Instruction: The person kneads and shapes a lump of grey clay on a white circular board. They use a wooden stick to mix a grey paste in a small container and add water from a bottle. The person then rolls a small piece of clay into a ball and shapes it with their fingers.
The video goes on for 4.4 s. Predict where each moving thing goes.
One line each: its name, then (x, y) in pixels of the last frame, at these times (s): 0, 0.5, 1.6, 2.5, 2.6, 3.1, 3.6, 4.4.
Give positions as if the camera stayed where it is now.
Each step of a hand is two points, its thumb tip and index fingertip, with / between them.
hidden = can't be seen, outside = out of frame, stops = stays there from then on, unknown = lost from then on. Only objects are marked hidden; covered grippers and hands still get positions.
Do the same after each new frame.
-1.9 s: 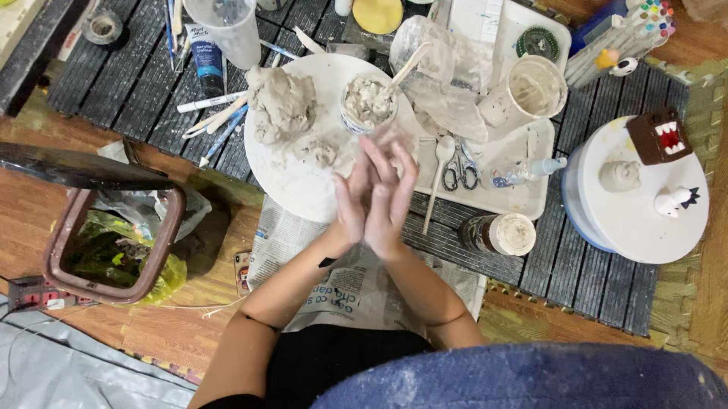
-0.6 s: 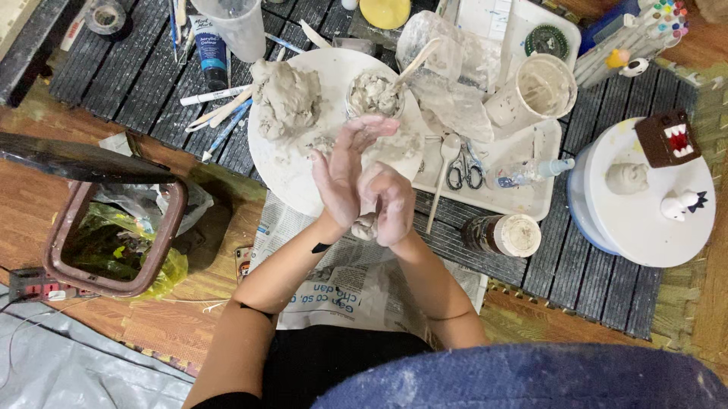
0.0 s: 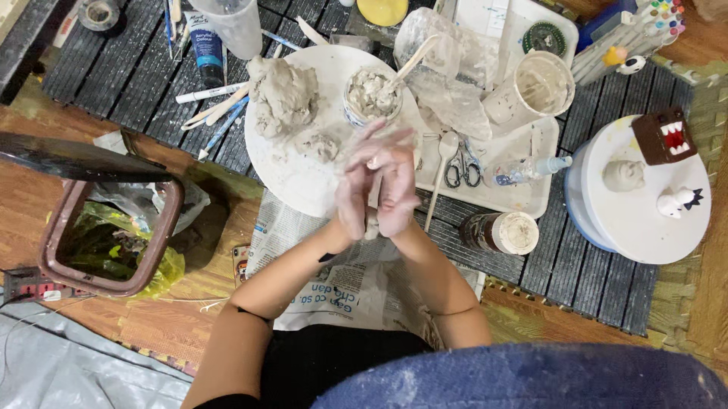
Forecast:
piece of grey clay: (371, 225) (369, 225) (376, 175) (368, 165) (368, 167) (369, 166) (366, 165) (379, 166)
left hand: (349, 180)/(380, 133) (356, 172)/(373, 119) (379, 186)/(369, 173) (366, 172)/(358, 156) (368, 173)/(364, 152) (354, 162)/(352, 140) (362, 172)/(362, 151) (371, 167)/(371, 143)
right hand: (419, 203)/(376, 165) (430, 218)/(384, 158) (439, 129)/(396, 140) (377, 170)/(373, 159) (378, 171)/(374, 160) (382, 165)/(385, 153) (377, 172)/(378, 156) (375, 171)/(373, 158)

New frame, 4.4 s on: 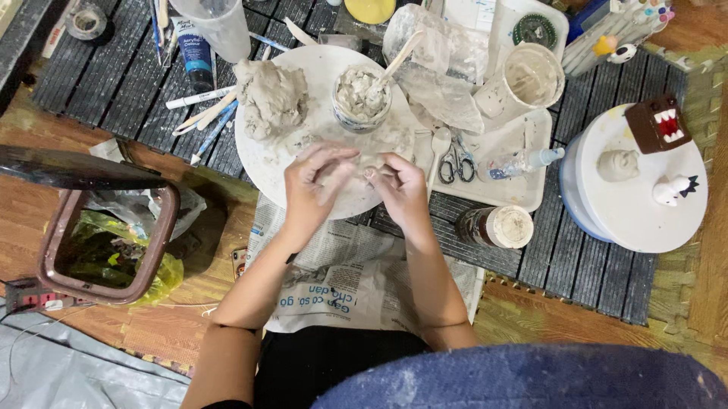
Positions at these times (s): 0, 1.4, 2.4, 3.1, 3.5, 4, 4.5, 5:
left hand: (360, 169)/(359, 144) (356, 163)/(350, 155) (363, 165)/(359, 156) (366, 169)/(363, 155) (356, 169)/(338, 134) (370, 166)/(366, 149) (360, 158)/(357, 148) (370, 170)/(366, 157)
right hand: (366, 171)/(363, 159) (379, 168)/(382, 151) (382, 173)/(390, 164) (382, 163)/(395, 147) (378, 165)/(380, 152) (394, 158)/(399, 145) (382, 170)/(384, 160) (379, 168)/(378, 155)

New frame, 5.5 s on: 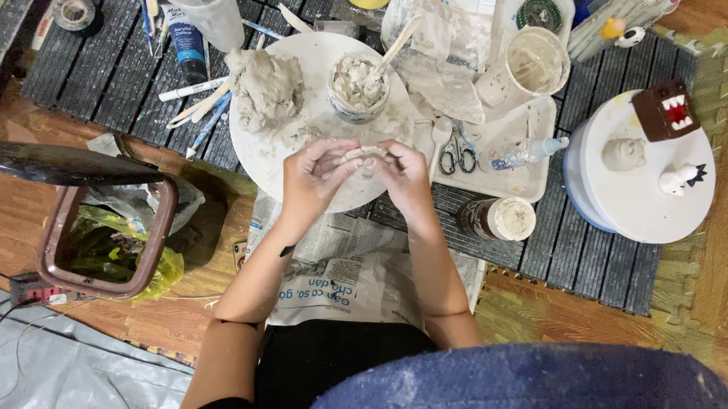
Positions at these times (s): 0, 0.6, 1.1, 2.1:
piece of grey clay: (365, 155) (371, 157) (370, 157) (352, 169)
left hand: (360, 165)/(354, 142) (346, 164)/(343, 152) (323, 158)/(316, 138) (345, 180)/(344, 165)
right hand: (373, 159)/(369, 147) (381, 165)/(379, 137) (371, 166)/(377, 136) (362, 177)/(361, 160)

